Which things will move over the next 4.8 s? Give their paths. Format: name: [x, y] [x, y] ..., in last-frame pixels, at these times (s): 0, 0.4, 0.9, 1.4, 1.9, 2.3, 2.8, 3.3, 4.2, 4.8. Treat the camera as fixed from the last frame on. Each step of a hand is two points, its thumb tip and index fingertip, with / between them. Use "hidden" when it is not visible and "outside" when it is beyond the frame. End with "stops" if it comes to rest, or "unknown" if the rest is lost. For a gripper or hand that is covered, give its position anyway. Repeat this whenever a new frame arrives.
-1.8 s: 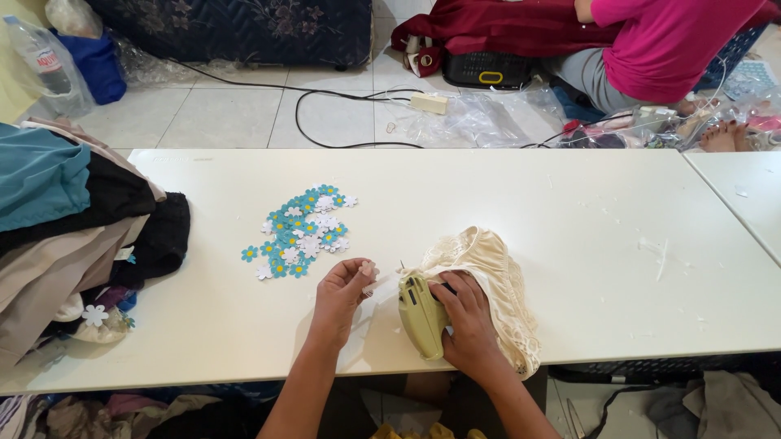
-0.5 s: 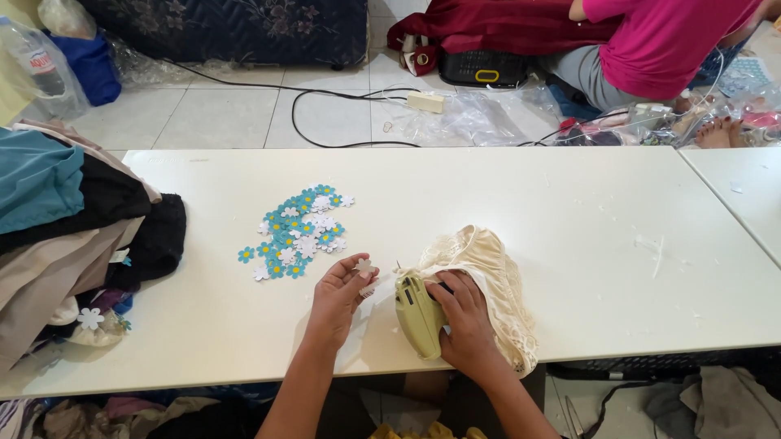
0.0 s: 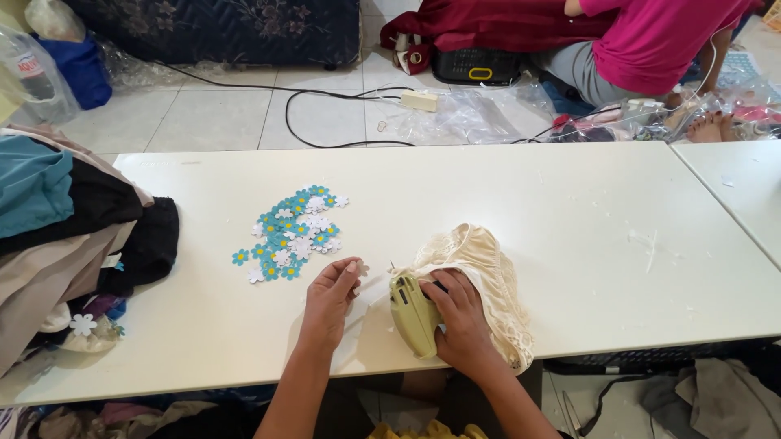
right hand: [444, 319]/[423, 285] [444, 320]/[423, 285] [444, 320]/[422, 284] [444, 320]/[425, 286] [443, 320]/[421, 286] [444, 322]/[422, 286] [444, 322]/[422, 286] [444, 322]/[421, 285] [444, 323]/[421, 285] [420, 319]/[415, 287]

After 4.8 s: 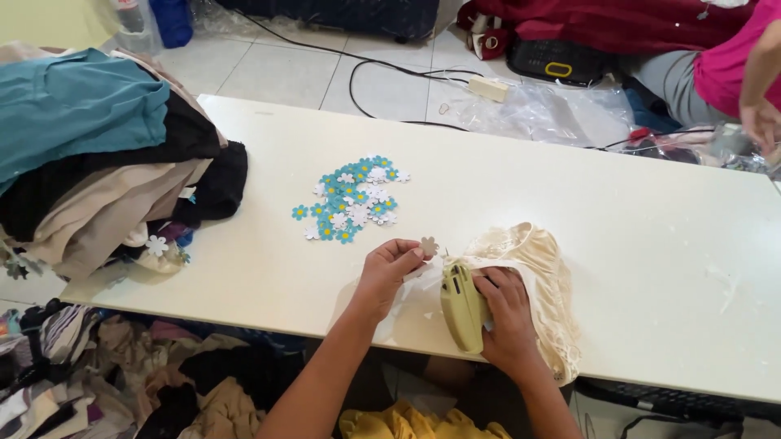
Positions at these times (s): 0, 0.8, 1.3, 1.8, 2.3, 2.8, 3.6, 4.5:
olive green tagging gun: [464, 309] [472, 308] [472, 303] [475, 299] [468, 290] [477, 286] stops
left hand: [422, 251]/[421, 248] [414, 247]/[415, 237] [422, 250]/[425, 240] [425, 249]/[423, 247] [436, 260]/[435, 239] [428, 253]/[429, 240] [427, 254]/[430, 243] [426, 253]/[423, 240]
right hand: [472, 310]/[475, 278] [456, 334]/[461, 292] [459, 328]/[464, 280] [466, 324]/[469, 278] [451, 314]/[447, 279] [461, 304]/[442, 288] [459, 295]/[444, 286] [461, 299]/[448, 292]

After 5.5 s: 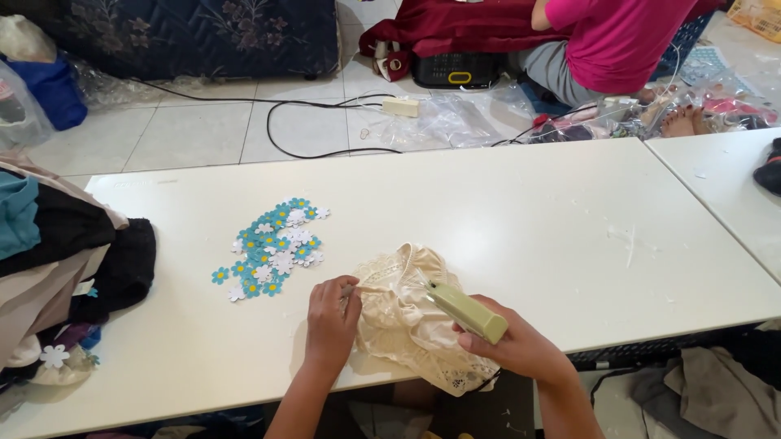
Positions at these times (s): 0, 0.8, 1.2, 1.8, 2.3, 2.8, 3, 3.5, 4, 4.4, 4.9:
olive green tagging gun: [467, 313] [481, 293] [471, 307] [460, 303] [456, 301] [457, 303] [455, 301] [454, 301] [455, 301] [433, 305] [435, 306]
small flower-shaped tag: [349, 290] [371, 264] [403, 265] hidden hidden hidden hidden hidden hidden hidden hidden
left hand: [356, 293]/[356, 284] [371, 272]/[369, 250] [404, 264]/[405, 258] [346, 262]/[349, 259] [227, 258]/[240, 260] [275, 245]/[277, 240] [277, 243]/[277, 238] [285, 247]/[292, 228] [259, 254]/[273, 253] [301, 236]/[297, 237] [305, 237]/[293, 230]
right hand: [459, 339]/[451, 318] [468, 318]/[480, 273] [466, 332]/[475, 282] [463, 321]/[470, 278] [460, 324]/[467, 278] [460, 324]/[466, 279] [460, 321]/[466, 279] [459, 321]/[466, 278] [457, 324]/[465, 278] [425, 330]/[442, 280] [443, 322]/[442, 281]

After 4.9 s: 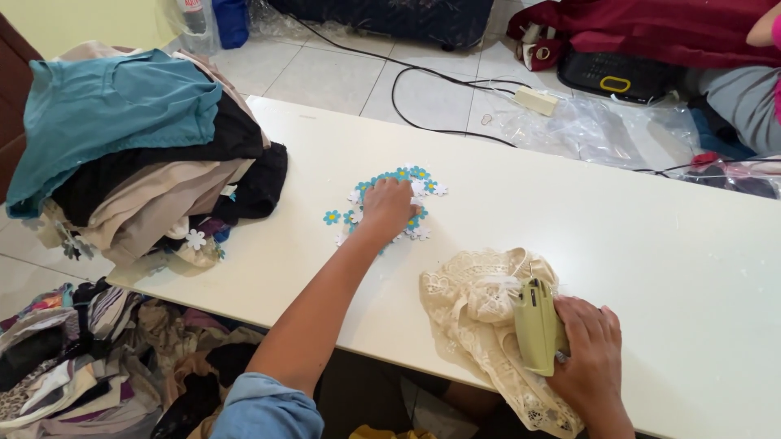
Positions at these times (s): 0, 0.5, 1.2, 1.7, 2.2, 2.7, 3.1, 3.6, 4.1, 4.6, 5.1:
olive green tagging gun: [538, 326] [540, 326] [606, 349] [602, 348] [564, 339] [583, 352] [599, 353] [636, 309] [607, 293] [595, 292] [605, 310]
cream lace underwear: [488, 327] [488, 327] [488, 327] [488, 327] [486, 326] [496, 328] [503, 331] [508, 335] [508, 335] [514, 336] [511, 322]
small flower-shaped tag: hidden [431, 198] [539, 267] [537, 272] [499, 290] [498, 280] [492, 297] [492, 300] [481, 291] [477, 291] [471, 292]
left hand: [418, 207]/[408, 196] [413, 195]/[432, 194] [538, 273]/[536, 269] [536, 274]/[532, 274] [498, 310]/[509, 279] [492, 284]/[493, 279] [491, 296]/[492, 292] [486, 305]/[487, 302] [474, 294]/[477, 293] [466, 295]/[470, 294] [466, 298]/[468, 295]
right hand: [541, 345]/[559, 303] [534, 345]/[560, 304] [581, 369]/[552, 317] [580, 358]/[543, 321] [565, 351]/[517, 314] [582, 359]/[540, 330] [568, 364]/[557, 338] [602, 322]/[645, 307] [579, 314]/[627, 297] [593, 312]/[622, 291] [463, 303]/[466, 298]

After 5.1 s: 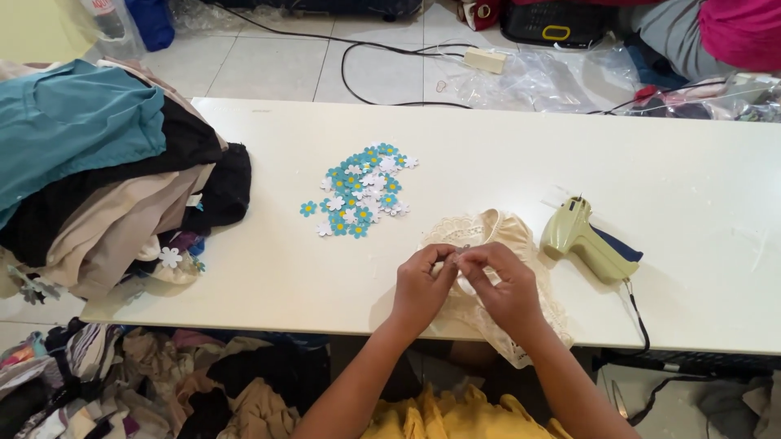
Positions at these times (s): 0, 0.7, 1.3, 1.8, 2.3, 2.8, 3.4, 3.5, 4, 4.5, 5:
left hand: [457, 259]/[458, 255] [454, 259]/[455, 257] [462, 270]/[466, 255] [457, 272]/[457, 256] [460, 268]/[460, 264] [481, 284]/[471, 272] [474, 279]/[469, 274] stops
right hand: [456, 264]/[458, 258] [464, 271]/[466, 268] [474, 263]/[470, 260] [496, 271]/[497, 274] [468, 280]/[468, 267] [487, 270]/[489, 270] [489, 275]/[485, 271] [495, 274]/[493, 271] [493, 274]/[479, 272] [492, 273]/[488, 271] [497, 270]/[489, 265]

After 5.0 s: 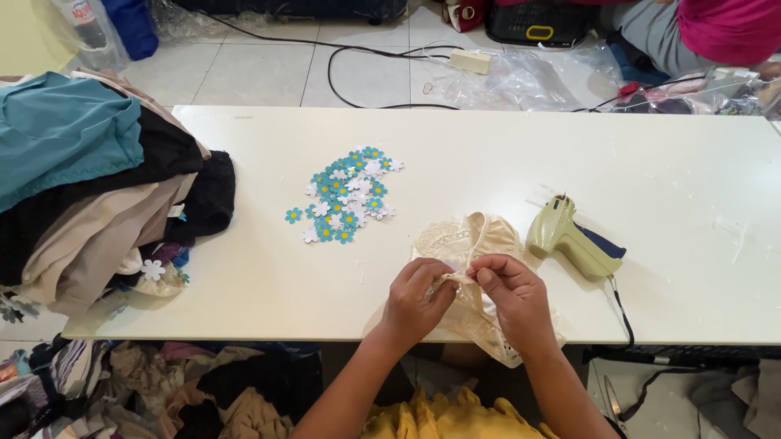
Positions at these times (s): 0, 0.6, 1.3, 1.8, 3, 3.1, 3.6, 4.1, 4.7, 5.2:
small flower-shaped tag: [454, 265] [454, 266] [454, 271] [454, 273] [453, 278] [453, 278] [461, 293] [462, 301] [456, 303] [465, 305]
left hand: [456, 276]/[452, 275] [444, 276]/[452, 266] [452, 274]/[450, 267] [456, 274]/[455, 265] [437, 262]/[455, 266] [440, 264]/[457, 265] [461, 286]/[463, 284] [460, 287]/[466, 292] [459, 293]/[462, 295] [462, 295]/[463, 294]
right hand: [482, 270]/[475, 265] [477, 267]/[473, 267] [463, 265]/[463, 263] [462, 263]/[462, 261] [460, 276]/[465, 265] [458, 277]/[462, 266] [461, 290]/[463, 284] [467, 294]/[469, 291] [463, 295]/[464, 295] [467, 287]/[466, 297]

